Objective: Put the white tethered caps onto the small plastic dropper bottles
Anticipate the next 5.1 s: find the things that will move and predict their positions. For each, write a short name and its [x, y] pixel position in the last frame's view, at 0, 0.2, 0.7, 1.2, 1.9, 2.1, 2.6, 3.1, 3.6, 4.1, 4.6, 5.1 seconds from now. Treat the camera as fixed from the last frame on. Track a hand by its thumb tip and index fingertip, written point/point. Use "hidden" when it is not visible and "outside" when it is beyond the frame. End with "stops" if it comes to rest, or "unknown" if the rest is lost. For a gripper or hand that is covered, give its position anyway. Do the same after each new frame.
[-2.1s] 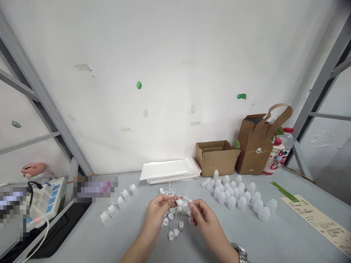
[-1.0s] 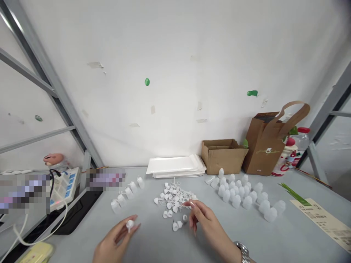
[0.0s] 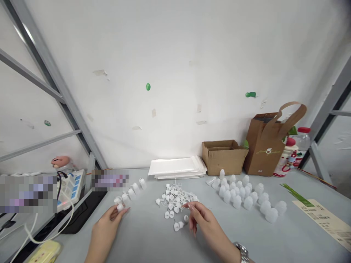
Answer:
small translucent dropper bottle: [227, 197] [227, 197] [227, 197] [227, 197] [227, 196] [227, 196] [204, 201] [198, 202] [190, 203] [191, 205] [190, 207] [188, 204]
white plastic tether with ring: hidden hidden hidden hidden hidden hidden hidden [184, 201] [183, 195] [187, 197] [186, 195] [183, 192]
left hand: [125, 209]/[122, 208] [126, 209]/[123, 209] [124, 215]/[121, 211] [154, 228]/[153, 223] [172, 226]/[174, 216] [172, 225]/[175, 216] [187, 204]/[187, 198] [189, 205]/[189, 205] [185, 192]/[180, 196] [189, 197]/[191, 197] [188, 196]/[186, 192] [186, 193]/[184, 186]
right hand: [189, 203]/[184, 209] [189, 203]/[184, 208] [190, 203]/[184, 208] [197, 199]/[195, 197] [227, 192]/[229, 190] [226, 192]/[229, 193] [203, 192]/[205, 195] [200, 202]/[199, 203] [189, 207]/[187, 208] [189, 207]/[189, 210] [188, 210]/[188, 212] [186, 207]/[185, 207]

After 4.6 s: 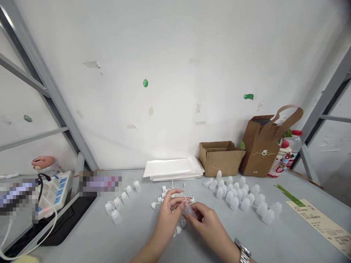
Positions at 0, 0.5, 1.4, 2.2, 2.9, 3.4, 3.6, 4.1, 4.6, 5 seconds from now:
left hand: [187, 200]/[184, 195] [185, 196]/[182, 188] [184, 196]/[180, 186] [186, 198]/[180, 190] [188, 200]/[187, 193] [183, 195]/[182, 187] [185, 198]/[185, 189] [187, 200]/[183, 184] [185, 199]/[178, 182] [182, 196]/[183, 187]
right hand: [186, 214]/[187, 217] [185, 211]/[183, 211] [185, 216]/[185, 218] [185, 214]/[186, 218] [186, 210]/[183, 216] [184, 210]/[183, 213] [187, 210]/[184, 215] [191, 209]/[186, 217] stops

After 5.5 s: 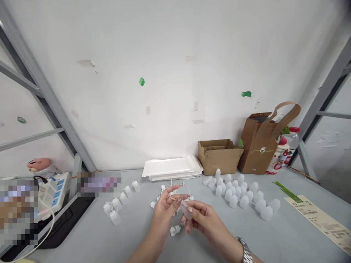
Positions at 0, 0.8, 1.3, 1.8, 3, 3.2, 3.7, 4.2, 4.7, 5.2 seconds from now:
small translucent dropper bottle: [186, 210] [190, 202] [188, 202] [186, 207] [188, 221] [188, 204] [187, 206] [188, 208] [179, 199] [172, 198]
white plastic tether with ring: [178, 197] [182, 188] [181, 191] [178, 196] [182, 200] [183, 186] [183, 190] [183, 191] [172, 185] [162, 184]
left hand: [182, 195]/[180, 186] [177, 194]/[179, 189] [181, 198]/[187, 194] [181, 199]/[189, 195] [183, 204]/[186, 199] [181, 195]/[185, 191] [190, 205]/[190, 194] [187, 204]/[192, 195] [180, 194]/[181, 188] [171, 188]/[167, 185]
right hand: [187, 208]/[182, 213] [191, 204]/[186, 205] [188, 206]/[184, 206] [187, 208]/[184, 212] [191, 219]/[183, 227] [187, 210]/[186, 211] [184, 213]/[183, 212] [184, 213]/[185, 211] [187, 206]/[184, 203] [195, 219]/[192, 218]

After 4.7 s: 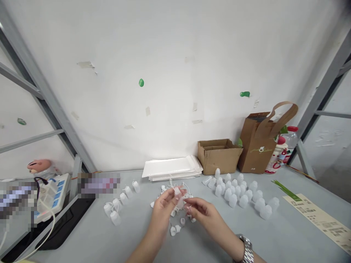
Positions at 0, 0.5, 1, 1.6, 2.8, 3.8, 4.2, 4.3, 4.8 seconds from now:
small translucent dropper bottle: [179, 199] [172, 198] [177, 200] [187, 208] [188, 210] [187, 211] [186, 210] stops
white plastic tether with ring: [172, 185] [162, 184] [172, 189] [186, 198] [191, 197] hidden hidden hidden [188, 193]
white conical nozzle cap: [194, 219] [193, 217] [193, 210] [194, 200] [195, 207] [193, 207] [193, 206] stops
left hand: [180, 193]/[181, 188] [171, 188]/[167, 185] [180, 192]/[173, 195] [194, 208]/[185, 205] [189, 215]/[188, 191] [188, 214]/[185, 188] [185, 213]/[181, 185] [183, 212]/[181, 185] [188, 209]/[173, 182]
right hand: [187, 205]/[184, 203] [195, 219]/[192, 217] [192, 210]/[192, 212] [194, 201]/[193, 200] [196, 206]/[194, 210] [194, 203]/[195, 209] [194, 203]/[195, 210] [193, 201]/[196, 211] [192, 205]/[188, 203]

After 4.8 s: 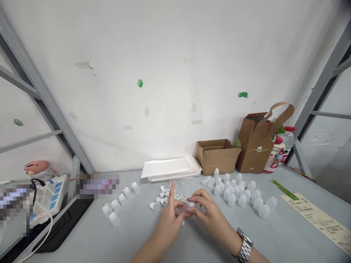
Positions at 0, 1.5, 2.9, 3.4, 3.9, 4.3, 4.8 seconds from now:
white plastic tether with ring: [187, 194] [194, 188] [197, 201] stops
white conical nozzle cap: [191, 205] [186, 197] [191, 201] stops
left hand: [187, 210]/[172, 183] [186, 202]/[174, 183] [187, 209]/[178, 187] stops
right hand: [191, 205]/[187, 203] [205, 187]/[198, 186] [198, 193]/[196, 198] stops

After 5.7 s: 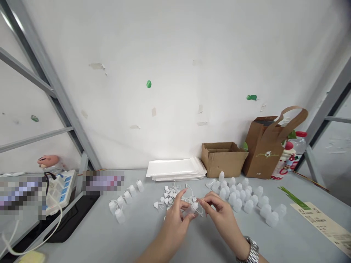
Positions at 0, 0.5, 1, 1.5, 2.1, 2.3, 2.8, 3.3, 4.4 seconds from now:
small translucent dropper bottle: [191, 210] [155, 178] [150, 185] stops
white plastic tether with ring: [200, 207] [158, 171] [150, 178] stops
white conical nozzle cap: [195, 206] [156, 173] [149, 181] stops
small translucent dropper bottle: [223, 194] hidden hidden hidden [224, 193] [222, 193] [206, 201] [197, 210] [190, 209]
white plastic tether with ring: hidden hidden hidden hidden hidden hidden [182, 206] [181, 199] [185, 198]
left hand: [193, 212]/[187, 191] [199, 223]/[199, 227] [204, 234]/[198, 236] [199, 227]/[198, 220] [174, 193]/[175, 190] [176, 195]/[178, 196] [181, 208]/[182, 208] [178, 199]/[181, 200] [187, 198]/[188, 195]
right hand: [200, 199]/[200, 209] [157, 167]/[157, 174] [149, 175]/[149, 182] [185, 177]/[181, 178] [225, 190]/[224, 191] [223, 191]/[222, 193] [206, 201]/[203, 200] [196, 212]/[196, 212] [190, 213]/[189, 211]

